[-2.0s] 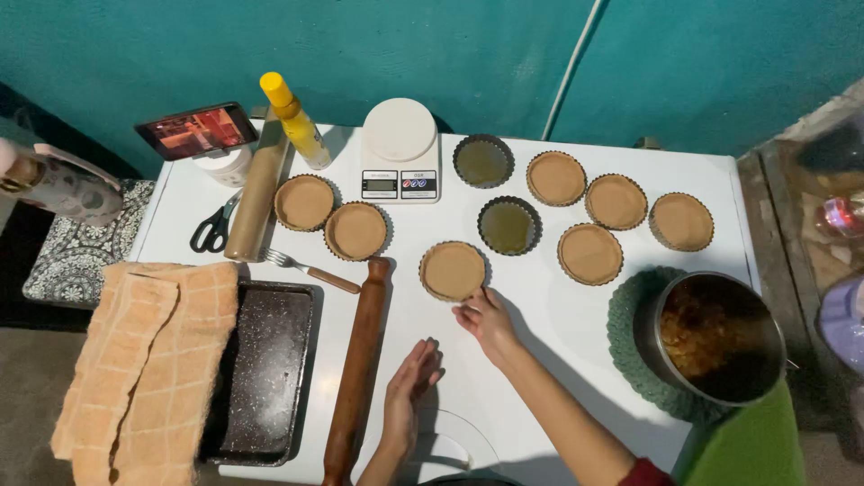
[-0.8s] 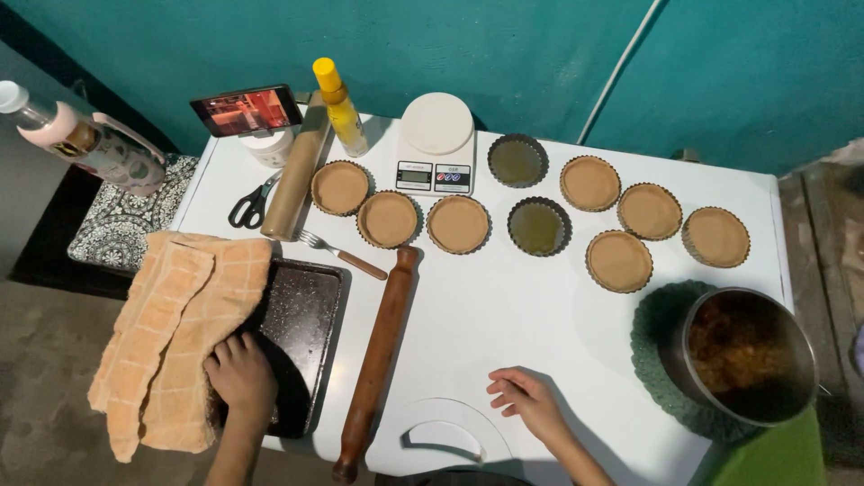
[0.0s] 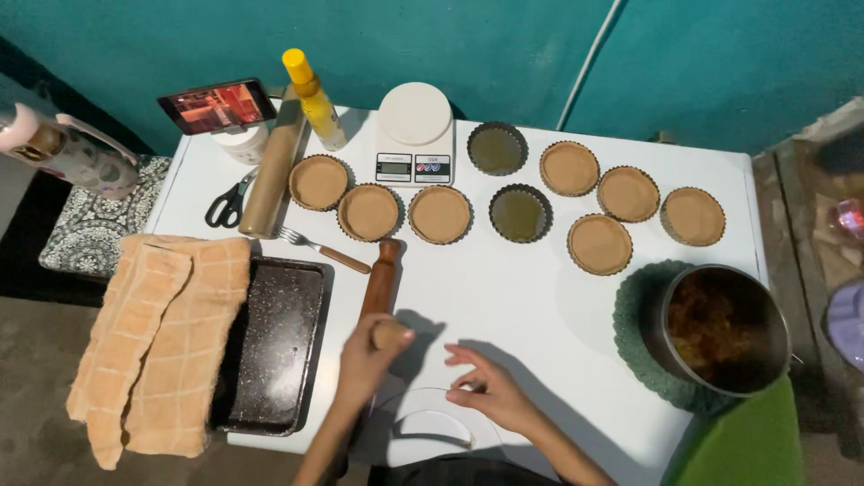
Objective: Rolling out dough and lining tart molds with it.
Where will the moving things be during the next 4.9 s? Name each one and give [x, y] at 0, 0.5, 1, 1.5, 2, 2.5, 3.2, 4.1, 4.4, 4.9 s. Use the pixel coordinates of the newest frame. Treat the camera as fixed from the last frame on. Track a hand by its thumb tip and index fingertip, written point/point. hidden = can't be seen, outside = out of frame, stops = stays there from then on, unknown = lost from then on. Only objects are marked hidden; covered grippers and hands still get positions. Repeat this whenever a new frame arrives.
wooden rolling pin: [377, 308] [377, 308] [379, 368] [479, 364] [481, 280] [506, 255] [524, 227] [528, 308] [515, 323] [401, 305]
piece of tan dough: [389, 333] [497, 331] [496, 330] [497, 304] stops
left hand: [409, 335]/[394, 324] [457, 371]/[443, 347] [384, 391]/[339, 368] [420, 372]/[433, 337] [462, 294]/[440, 287] [455, 298]/[440, 280] [463, 321]/[453, 283] [455, 353]/[460, 318] [460, 355]/[462, 320] [387, 385]/[361, 355]
right hand: [449, 397]/[446, 350] [483, 349]/[500, 312] [477, 381]/[501, 332] [534, 366]/[534, 327] [533, 312]/[546, 277] [537, 311]/[552, 275] [532, 342]/[560, 300] [520, 390]/[549, 343] [541, 347]/[558, 312] [491, 284]/[495, 259]

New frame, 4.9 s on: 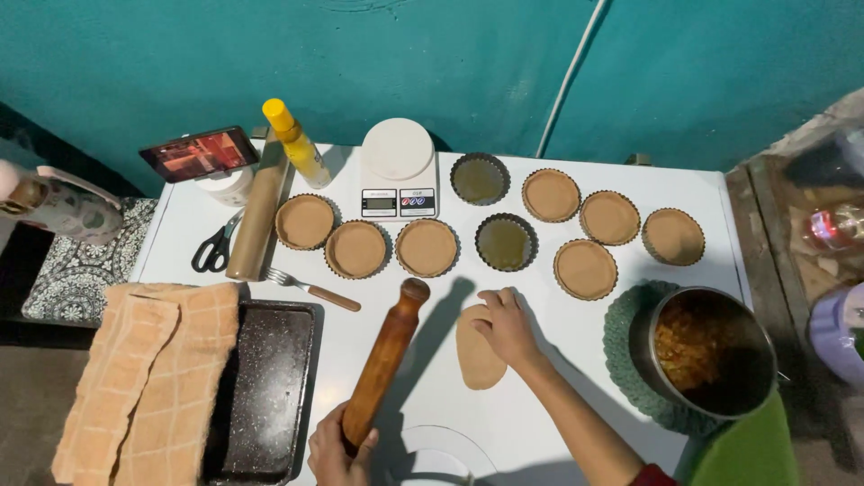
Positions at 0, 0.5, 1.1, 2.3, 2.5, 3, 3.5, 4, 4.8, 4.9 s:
wooden rolling pin: [378, 375] [372, 372] [470, 390] [474, 342] [475, 336] [474, 328] [481, 372] [480, 371] [486, 387] [486, 399]
piece of tan dough: [479, 347] [466, 373] [492, 354] stops
left hand: [376, 435]/[349, 406] [365, 427]/[337, 395] [445, 411]/[451, 376] [451, 316]/[441, 276] [452, 310]/[437, 271] [447, 294]/[434, 256] [465, 377]/[446, 339] [473, 366]/[450, 321] [477, 410]/[463, 366] [460, 417]/[465, 376]
right hand: [476, 323]/[479, 298] [499, 370]/[504, 362] [549, 395]/[535, 359] [517, 304]/[529, 268] [519, 301]/[528, 266] [509, 287]/[516, 252] [525, 371]/[528, 335] [515, 362]/[530, 317] [533, 402]/[551, 357] [530, 411]/[554, 366]

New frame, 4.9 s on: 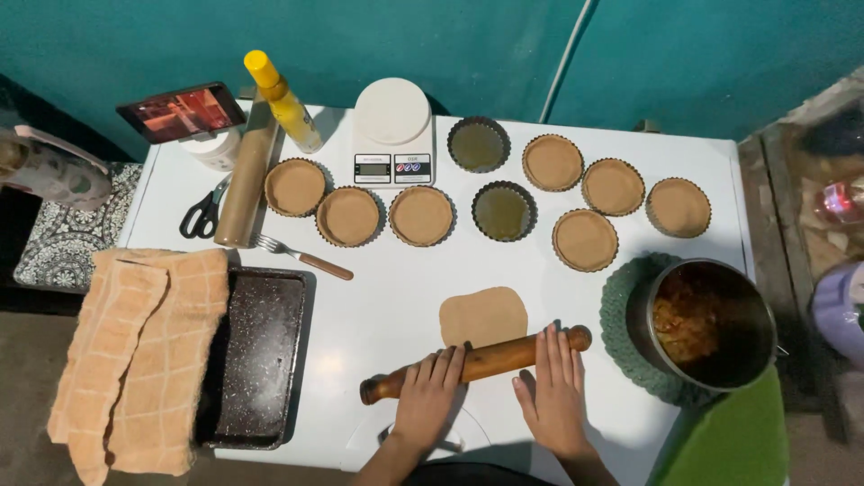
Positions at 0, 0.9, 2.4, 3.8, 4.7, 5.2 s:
wooden rolling pin: [477, 363] [347, 360] [326, 366] stops
piece of tan dough: [483, 321] [481, 326] [464, 336] [476, 354] [443, 353] [436, 353]
dark fluted tart mold: [504, 211] [504, 211] [504, 211] [504, 211] [505, 209] [474, 306]
left hand: [451, 380]/[456, 340] [358, 393]/[321, 372] [441, 311]/[449, 312] [469, 368]/[456, 340] [447, 362]/[449, 348] [429, 370]/[429, 351]
right hand: [520, 376]/[546, 332] [509, 301]/[514, 287] [487, 341]/[488, 328] [497, 355]/[496, 341] [517, 230]/[538, 221] [497, 323]/[512, 297]

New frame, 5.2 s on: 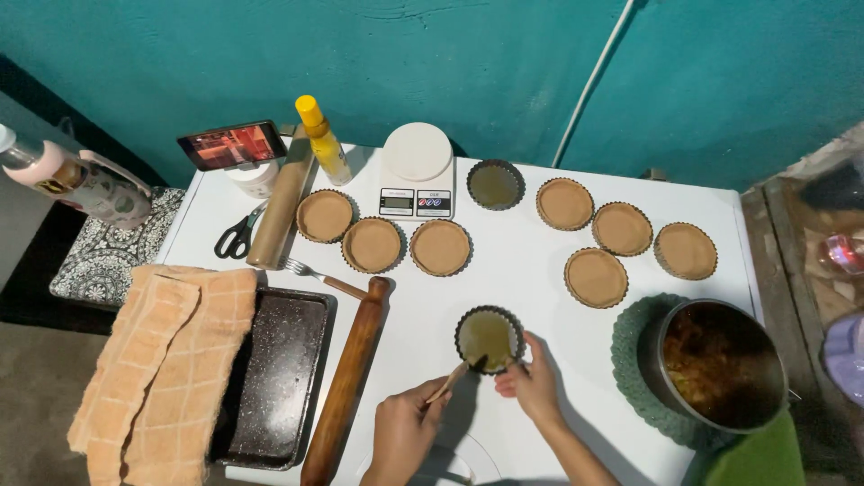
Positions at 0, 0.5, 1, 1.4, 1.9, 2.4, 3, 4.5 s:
piece of tan dough: [452, 381] [484, 388] [497, 422] [487, 408] [484, 389] [481, 356] stops
left hand: [446, 396]/[446, 378] [480, 386]/[489, 384] [465, 407]/[475, 410] [461, 406]/[458, 380] [458, 387]/[465, 367] [455, 356]/[463, 331] [464, 364]/[468, 335] [453, 357]/[464, 324]
right hand: [509, 359]/[524, 334] [541, 382]/[507, 384] [513, 400]/[513, 397] [505, 391]/[523, 400] [506, 373]/[509, 373] [498, 342]/[505, 334] [497, 348]/[504, 340] [496, 348]/[511, 341]

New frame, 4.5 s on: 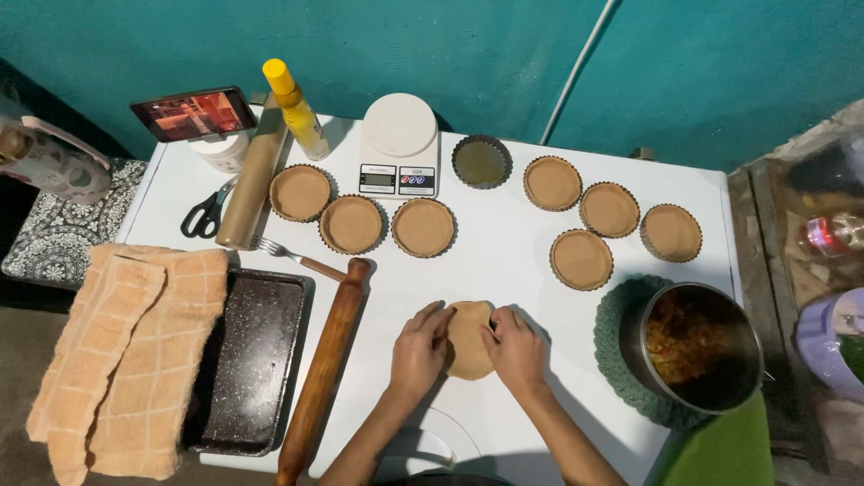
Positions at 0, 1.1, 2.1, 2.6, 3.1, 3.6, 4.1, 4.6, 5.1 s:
piece of tan dough: [467, 340] [466, 339] [469, 345] [469, 345] [464, 351] [459, 360] [457, 361] [456, 364] [453, 368]
dark fluted tart mold: hidden hidden hidden [469, 345] [464, 351] [459, 360] [457, 361] [456, 364] [453, 368]
left hand: [438, 340]/[450, 307] [438, 331]/[435, 305] [454, 316]/[456, 310] [456, 317]/[445, 300] [445, 324]/[440, 302] [439, 328]/[433, 317] [438, 328]/[437, 318] [452, 328]/[449, 323] [441, 337]/[436, 325]
right hand: [482, 330]/[497, 323] [490, 326]/[496, 320] [469, 313]/[475, 308] [459, 311]/[461, 301] [458, 319]/[464, 312] [452, 327]/[455, 315] [452, 323]/[456, 319] [464, 328]/[462, 321] [452, 332]/[458, 326]

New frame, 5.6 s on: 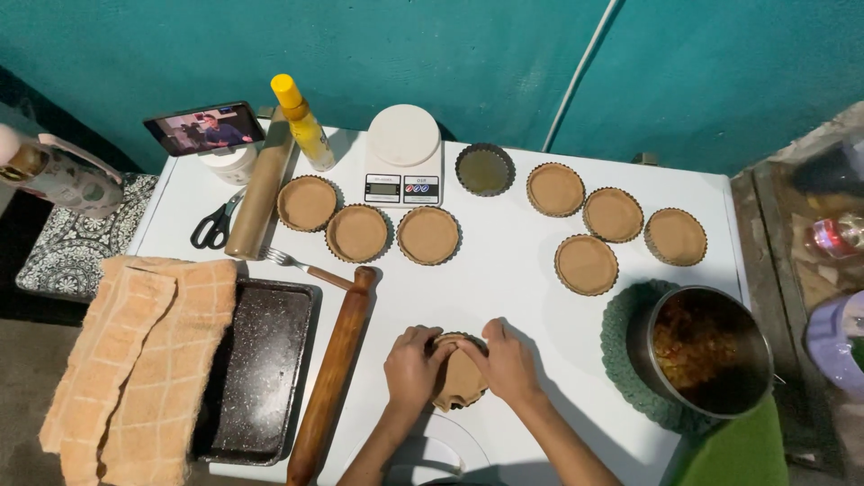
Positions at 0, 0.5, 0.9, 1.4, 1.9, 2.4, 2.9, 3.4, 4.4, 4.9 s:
left hand: [448, 341]/[438, 332] [441, 340]/[437, 333] [442, 344]/[435, 330] [430, 347]/[426, 340] [432, 344]/[423, 338] [436, 342]/[426, 336] [438, 335]/[430, 337] [442, 334]/[436, 333] [431, 349]/[417, 339] [427, 345]/[421, 343]
right hand: [463, 343]/[482, 338] [469, 351]/[491, 357] [473, 352]/[495, 363] [472, 374]/[486, 378] [476, 383]/[486, 385] [469, 387]/[480, 389] stops

